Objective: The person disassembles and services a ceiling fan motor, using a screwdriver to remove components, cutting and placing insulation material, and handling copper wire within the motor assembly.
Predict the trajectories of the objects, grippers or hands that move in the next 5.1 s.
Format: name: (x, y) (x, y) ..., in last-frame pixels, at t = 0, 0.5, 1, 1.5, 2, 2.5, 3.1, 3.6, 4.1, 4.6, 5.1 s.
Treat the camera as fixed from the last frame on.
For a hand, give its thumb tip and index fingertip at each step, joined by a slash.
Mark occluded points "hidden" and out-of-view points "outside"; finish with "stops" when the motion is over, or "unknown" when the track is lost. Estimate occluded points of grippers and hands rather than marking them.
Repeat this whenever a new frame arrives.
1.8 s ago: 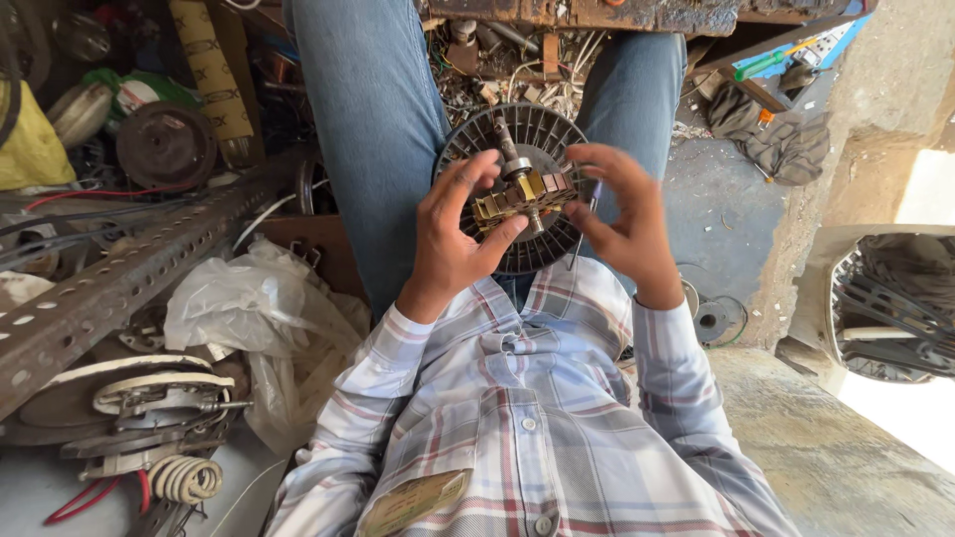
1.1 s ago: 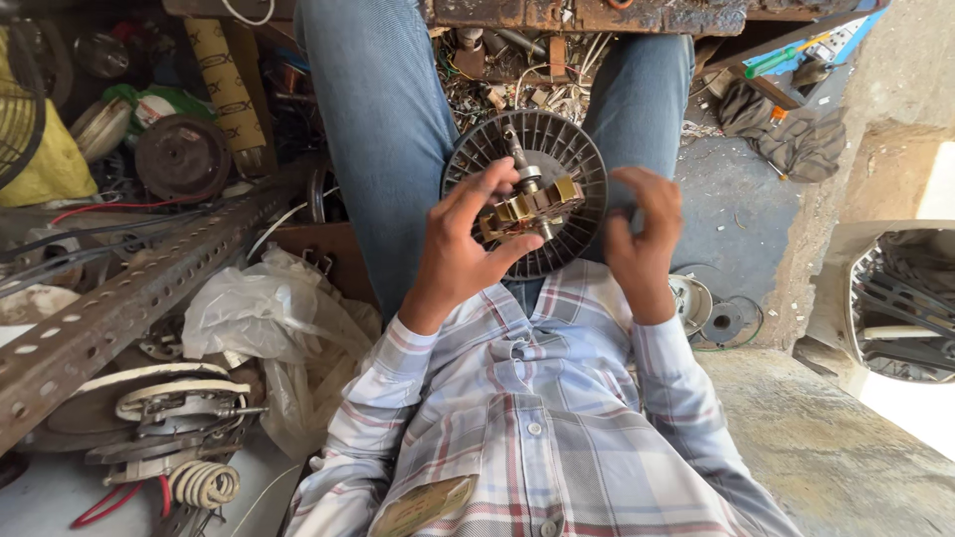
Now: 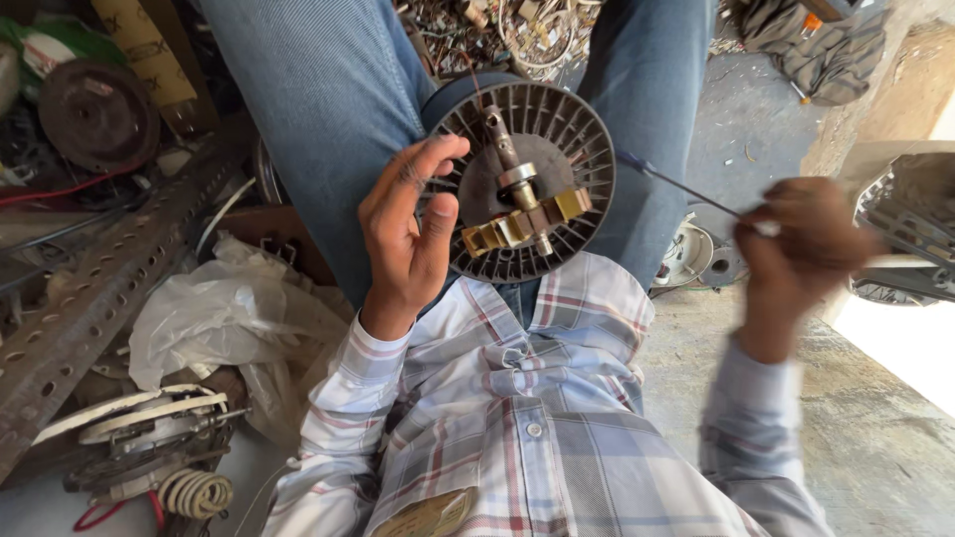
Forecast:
fan motor stator with shaft: (528, 222) (528, 222) (528, 222) (528, 222) (499, 245) (503, 249) (503, 252) (503, 251) (501, 241) (518, 258) (518, 258)
blue-handled screwdriver: (671, 182) (637, 209) (606, 224) (550, 163) stops
thin copper wire: (472, 90) (489, 100) (478, 102) (461, 101) (445, 101) (452, 112) (462, 121) (457, 112) hidden hidden hidden
black plastic ribbed spool: (516, 180) (516, 180) (516, 180) (516, 180) (516, 180) (516, 180) (516, 180) (516, 180) (516, 180) (516, 180) (517, 219)
left hand: (448, 193)/(454, 137) (456, 166)/(471, 133) (454, 141)/(437, 94) (440, 120)/(445, 101) (438, 111)/(438, 87) (441, 113)/(439, 97) (451, 116)/(449, 99) (453, 123)/(447, 107) (446, 106)/(439, 86) (447, 108)/(443, 87) (452, 117)/(436, 85)
right hand: (738, 215)/(741, 213) (672, 177)/(668, 184) (666, 166)/(667, 169) (582, 232)/(578, 198) (540, 256)/(534, 232) (537, 267)/(536, 237) (518, 280)/(509, 238) (529, 281)/(517, 234) (536, 264)/(525, 220) (626, 215)/(602, 186) (592, 163)/(582, 128)

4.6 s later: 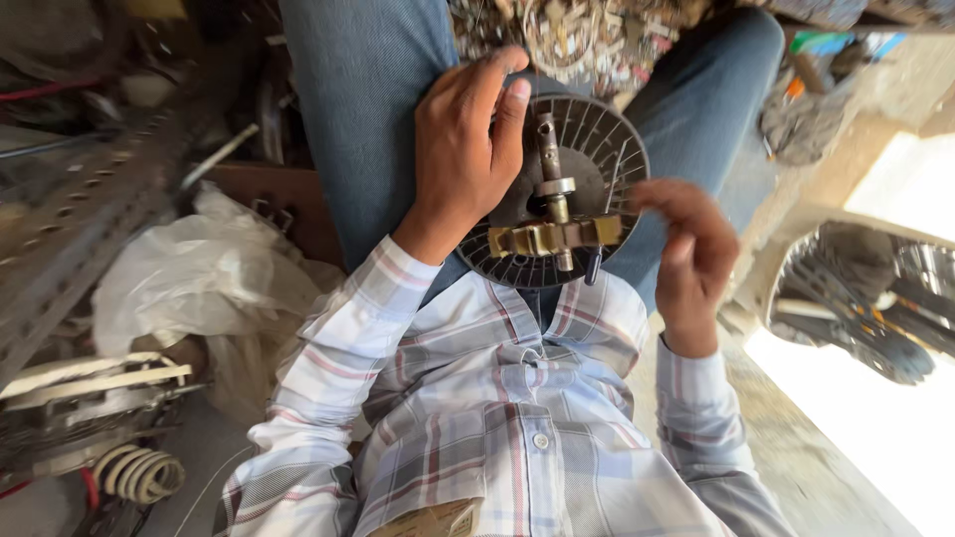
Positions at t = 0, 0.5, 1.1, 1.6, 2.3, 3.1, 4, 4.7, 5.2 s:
fan motor stator with shaft: (557, 234) (557, 234) (557, 234) (557, 234) (557, 234) (586, 267) (573, 254) (577, 270) (577, 257)
thin copper wire: hidden hidden hidden hidden (470, 27) (427, 147) (521, 185) (483, 183) (469, 144)
black plastic ribbed spool: (549, 191) (552, 214) (566, 215) stops
left hand: (522, 79)/(522, 55) (524, 91)/(514, 51) (521, 100)/(518, 65) (529, 121)/(549, 70) (536, 97)/(557, 68) (525, 255)/(520, 211) (563, 358)/(565, 332) (550, 359)/(557, 351) (549, 372)/(562, 358)
right hand: (685, 232)/(656, 195) (647, 169)/(643, 130) (727, 263)/(745, 194) (730, 238)/(728, 179) (782, 170)/(697, 110) (578, 223)/(567, 201) (596, 228)/(569, 214) (647, 258)/(626, 239) (574, 294)/(574, 288)

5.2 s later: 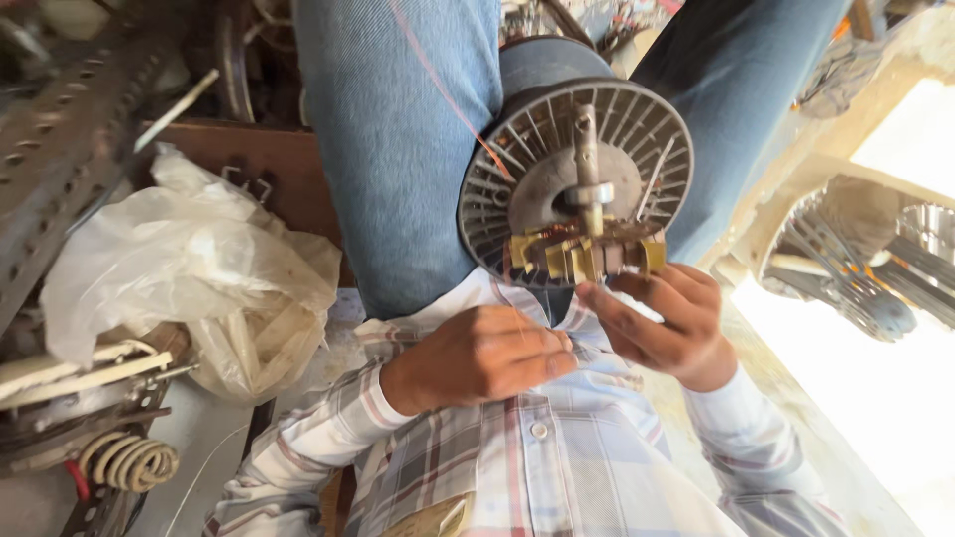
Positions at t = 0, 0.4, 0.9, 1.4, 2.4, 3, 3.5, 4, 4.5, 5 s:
fan motor stator with shaft: (586, 251) (599, 249) (610, 285) (633, 315) (609, 312) (601, 298) (604, 275) (612, 272) (626, 266) (602, 244)
thin copper wire: (463, 119) (495, 164) (453, 133) (353, 273) (334, 184) (378, 118) (416, 104) (457, 203) (502, 311) (573, 267)
left hand: (554, 373)/(569, 360) (562, 368)/(571, 370) (534, 343)/(535, 334) (523, 327)/(518, 318) (527, 326)/(526, 317) (539, 322)/(519, 323) (529, 328)/(552, 315) (486, 377)/(476, 362) (594, 354)/(598, 352) (691, 262)/(676, 258)
right hand: (582, 290)/(583, 287) (599, 294)/(602, 292) (610, 311)/(618, 304) (607, 323)/(625, 300) (590, 337)/(615, 286) (598, 330)/(608, 327) (598, 316)/(601, 312) (605, 319)/(618, 316) (611, 332)/(621, 324) (622, 271)/(617, 274)

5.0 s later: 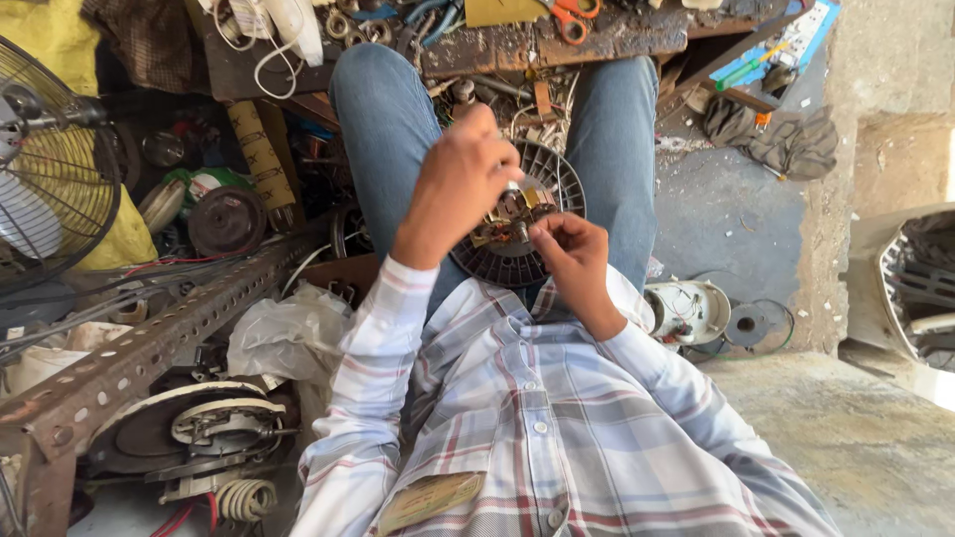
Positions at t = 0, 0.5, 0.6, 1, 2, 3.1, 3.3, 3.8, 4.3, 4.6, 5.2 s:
thin copper wire: (455, 192) (492, 162) (488, 181) (507, 237) (501, 180) hidden hidden (505, 174) (397, 184) (502, 228) (520, 207)
left hand: (523, 171)/(507, 167) (483, 155)/(457, 163) (480, 177)/(455, 188) (517, 277)/(511, 251) (495, 173)/(483, 172) (525, 244)/(512, 252) (530, 238)/(514, 246) (493, 163)/(479, 164) (508, 231)/(490, 236) (525, 280)/(527, 256) (508, 166)/(494, 167)
right hand: (534, 230)/(534, 235) (535, 160)/(508, 181) (536, 155)/(510, 181) (519, 162)/(520, 194) (559, 186)/(550, 192) (526, 252)/(533, 231) (525, 251)/(527, 240) (563, 186)/(558, 183) (547, 150)/(521, 183) (541, 183)/(537, 171) (543, 203)/(546, 206)

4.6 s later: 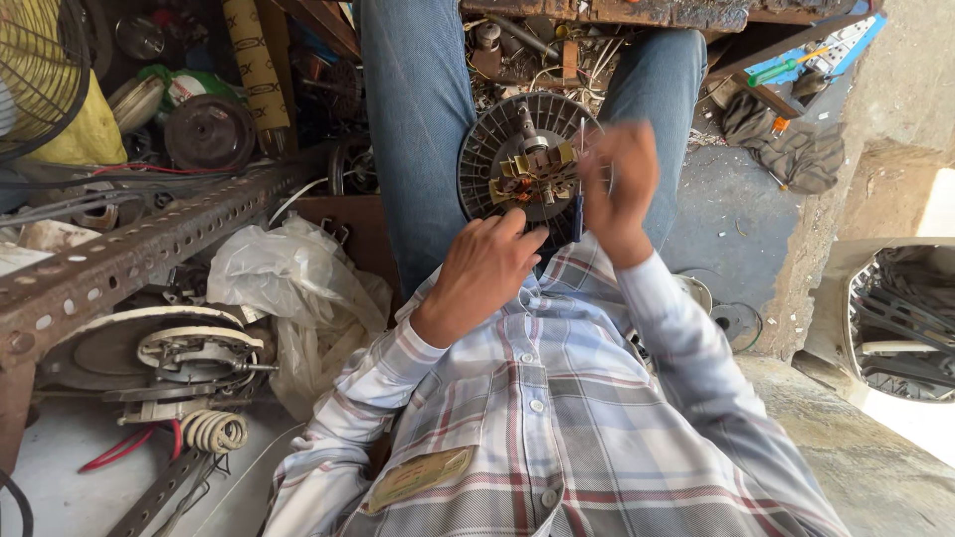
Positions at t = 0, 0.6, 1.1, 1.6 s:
thin copper wire: (522, 201) (542, 181) (420, 130) (548, 219)
left hand: (540, 260)/(545, 235) (536, 134)/(520, 133) (535, 222)/(520, 223) (534, 228)/(526, 238)
right hand: (572, 157)/(569, 143) (568, 180)/(571, 183) (572, 114)/(542, 137) (553, 223)/(555, 202)

